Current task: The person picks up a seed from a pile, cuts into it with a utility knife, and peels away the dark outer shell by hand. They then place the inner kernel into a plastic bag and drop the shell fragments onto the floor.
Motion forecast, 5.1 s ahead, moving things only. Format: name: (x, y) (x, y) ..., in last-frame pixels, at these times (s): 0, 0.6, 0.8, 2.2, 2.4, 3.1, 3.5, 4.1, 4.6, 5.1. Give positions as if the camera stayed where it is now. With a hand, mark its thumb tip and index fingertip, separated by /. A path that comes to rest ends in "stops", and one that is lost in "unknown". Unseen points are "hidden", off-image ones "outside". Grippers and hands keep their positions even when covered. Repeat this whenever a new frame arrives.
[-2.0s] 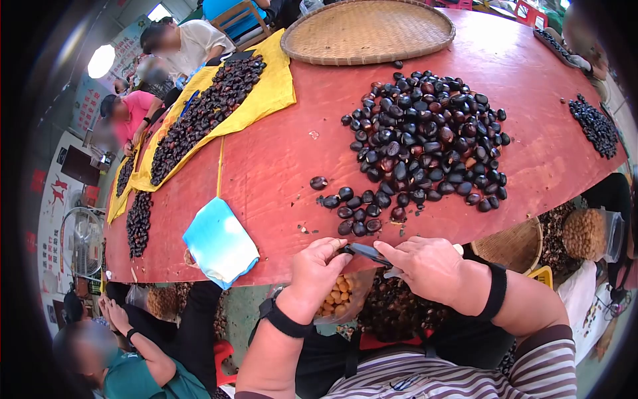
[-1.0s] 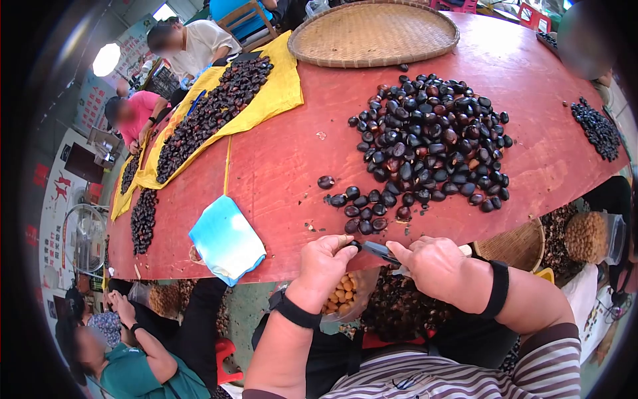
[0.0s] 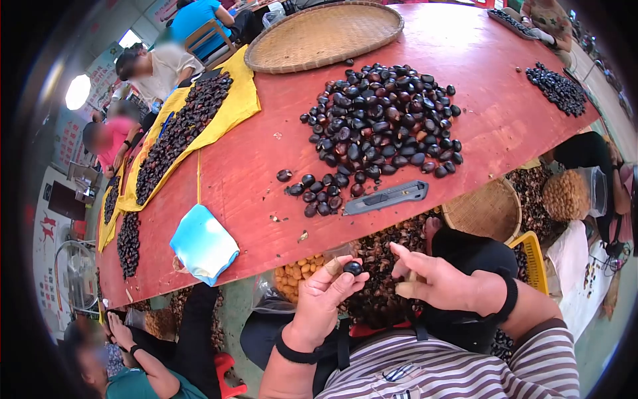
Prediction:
dark-shelled seed with yellow kernel: (353, 268) (369, 284) (370, 286) (384, 296) (384, 308) (388, 300) (379, 287) (379, 288) (381, 289) (385, 292)
small wooden-handled peeling blade: (411, 277) (385, 290) (385, 291) hidden hidden hidden (396, 291) stops
left hand: (349, 277)/(350, 258) (368, 294)/(367, 272) (370, 296)/(369, 275) (379, 297)/(387, 290) (385, 313)/(390, 306) (390, 308)/(394, 293) (380, 299)/(382, 276) (378, 298)/(379, 278) (376, 298)/(377, 279) (382, 299)/(384, 282)
right hand: (400, 288)/(391, 247) (387, 301)/(375, 271) (388, 301)/(374, 274) (394, 301)/(379, 286) (397, 312)/(380, 302) (399, 282)/(388, 268) (397, 300)/(385, 280) (396, 305)/(380, 282) (394, 305)/(382, 280) (395, 296)/(385, 281)

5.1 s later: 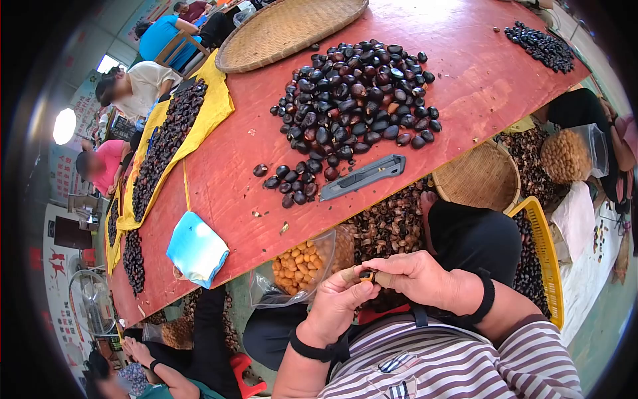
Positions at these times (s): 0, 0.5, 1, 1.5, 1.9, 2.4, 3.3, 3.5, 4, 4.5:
dark-shelled seed with yellow kernel: (367, 277) (366, 277) (371, 281) (367, 279) (371, 284) (366, 284) (347, 276) (352, 284) stops
small wooden-handled peeling blade: (378, 278) (381, 277) (383, 273) (385, 280) (385, 279) (381, 277) (373, 272) (365, 291) hidden hidden
left hand: (364, 285)/(365, 267) (368, 285)/(370, 268) (375, 291)/(373, 271) (373, 287)/(373, 268) (375, 294)/(376, 273) (371, 293)/(370, 273) (349, 287)/(347, 264) (355, 296)/(354, 278) (360, 300)/(362, 289) (357, 296)/(360, 284)
right hand: (379, 281)/(365, 265) (382, 287)/(365, 266) (381, 279)/(369, 272) (383, 291)/(367, 268) (383, 287)/(371, 276) (373, 286)/(368, 279) (378, 281)/(366, 266) (370, 301)/(352, 276) (369, 301)/(355, 282) (365, 291)/(350, 279)

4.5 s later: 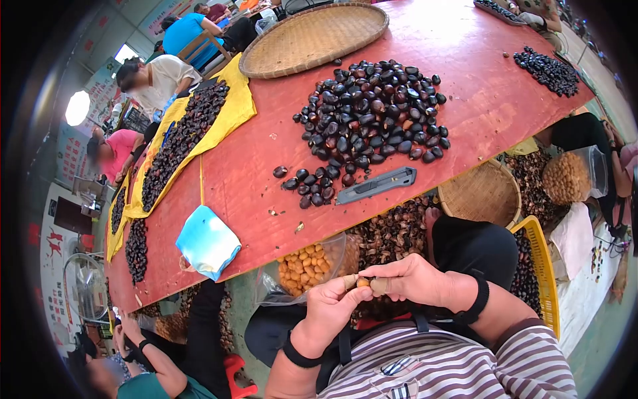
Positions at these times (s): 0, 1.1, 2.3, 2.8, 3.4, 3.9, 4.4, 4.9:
dark-shelled seed with yellow kernel: (364, 283) (362, 269) (369, 275) stops
small wooden-handled peeling blade: hidden (378, 272) (380, 276) (382, 275) hidden hidden (410, 292) (410, 286)
left hand: (367, 291)/(370, 281) (363, 279)/(365, 261) (371, 285)/(371, 268) (371, 285)/(370, 267) (373, 281)/(370, 275) (373, 278)/(372, 271) (374, 282)/(373, 269) (370, 282)/(374, 264)
right hand: (375, 287)/(362, 276) (379, 282)/(366, 262) (379, 286)/(366, 265) (377, 286)/(369, 268) (380, 281)/(370, 268) (380, 275)/(368, 267) (380, 274)/(368, 271) (389, 271)/(377, 266)

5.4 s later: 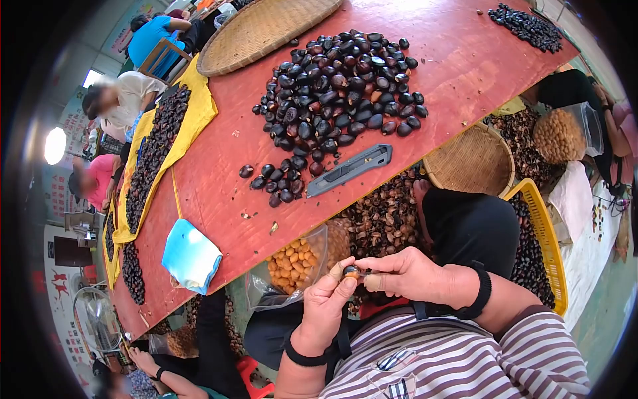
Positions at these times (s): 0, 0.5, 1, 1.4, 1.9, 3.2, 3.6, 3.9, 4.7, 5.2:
dark-shelled seed with yellow kernel: (351, 273) (359, 274) (361, 283) (355, 271) (351, 276) (354, 283) (349, 280) (344, 281) (346, 286) (343, 279)
small wooden-handled peeling blade: (367, 272) (398, 288) (410, 287) (392, 280) (369, 271) hidden hidden hidden (359, 289) (357, 277)
left hand: (354, 282)/(353, 259) (359, 281)/(355, 262) (359, 292)/(367, 270) (360, 280)/(359, 264) (350, 285)/(352, 265) (357, 293)/(360, 275) (349, 287)/(352, 269) (344, 289)/(343, 265) (351, 296)/(350, 277) (346, 286)/(346, 271)
right hand: (367, 283)/(355, 267) (370, 275)/(358, 270) (380, 280)/(364, 283) (367, 276)/(358, 270) (373, 281)/(359, 259) (364, 282)/(353, 269) (360, 283)/(345, 272) (374, 254)/(367, 236) (359, 300)/(347, 283) (354, 290)/(345, 276)

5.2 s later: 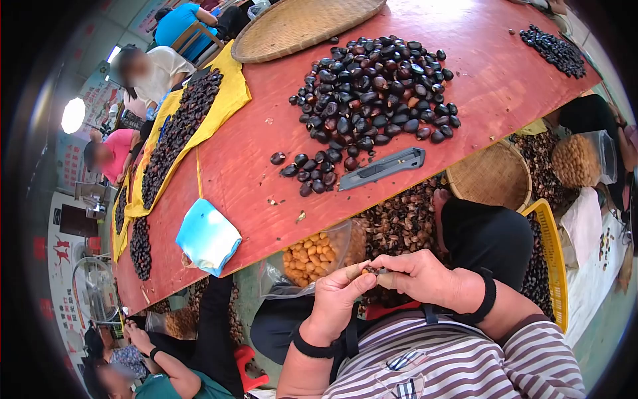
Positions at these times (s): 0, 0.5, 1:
dark-shelled seed with yellow kernel: (368, 272) (360, 271) (354, 268)
left hand: (370, 280)/(371, 265) (363, 279)/(364, 263) (352, 281)/(352, 255)
right hand: (378, 283)/(371, 269) (369, 269)/(362, 261) (372, 257)/(363, 242)

